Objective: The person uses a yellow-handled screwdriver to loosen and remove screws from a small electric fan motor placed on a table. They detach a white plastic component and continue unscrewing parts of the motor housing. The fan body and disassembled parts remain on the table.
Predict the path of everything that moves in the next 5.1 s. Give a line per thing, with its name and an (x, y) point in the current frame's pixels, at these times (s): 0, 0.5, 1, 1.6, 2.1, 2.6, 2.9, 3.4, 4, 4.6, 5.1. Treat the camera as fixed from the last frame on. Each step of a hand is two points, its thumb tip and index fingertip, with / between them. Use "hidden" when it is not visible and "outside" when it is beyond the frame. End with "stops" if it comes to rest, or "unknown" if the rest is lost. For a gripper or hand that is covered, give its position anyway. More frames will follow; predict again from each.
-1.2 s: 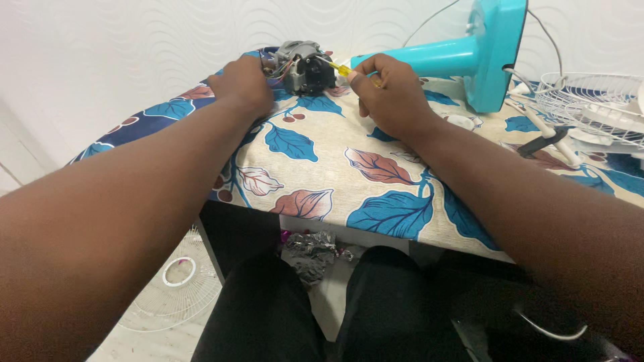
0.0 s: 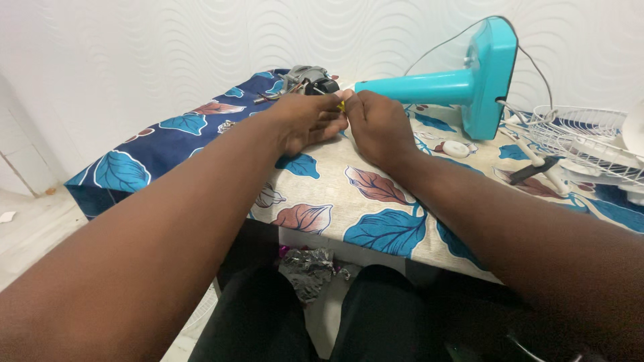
left hand: (345, 96)/(344, 110) (343, 93)/(341, 106) (344, 90)/(344, 107) (338, 90)/(341, 102) (335, 86)/(340, 100) (300, 96)/(302, 106) (303, 95)/(309, 102) (303, 88)/(310, 109) (303, 88)/(310, 111) (303, 88)/(310, 110) (300, 94)/(261, 88)
right hand: (346, 91)/(352, 114) (347, 111)/(355, 116) (346, 107)/(353, 113) (344, 107)/(352, 107) (346, 98)/(361, 109) (351, 94)/(367, 119) (347, 98)/(364, 120) (345, 94)/(359, 114) (345, 101)/(360, 110) (343, 110)/(352, 119) (342, 109)/(351, 117)

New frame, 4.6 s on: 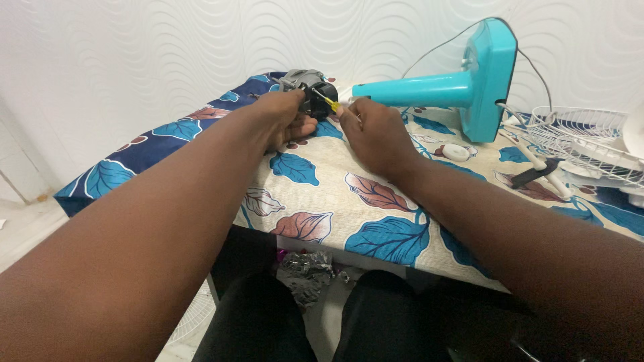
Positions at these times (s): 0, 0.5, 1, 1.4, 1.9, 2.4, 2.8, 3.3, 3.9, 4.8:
left hand: (300, 91)/(307, 113) (297, 97)/(257, 90) (302, 100)/(303, 105) stops
right hand: (340, 114)/(349, 122) (339, 112)/(347, 121) (340, 108)/(347, 118) (339, 98)/(336, 127) (328, 108)/(348, 118) (337, 99)/(348, 119) (331, 104)/(346, 104) (330, 111)/(344, 91) (331, 101)/(346, 93) (339, 98)/(347, 95)

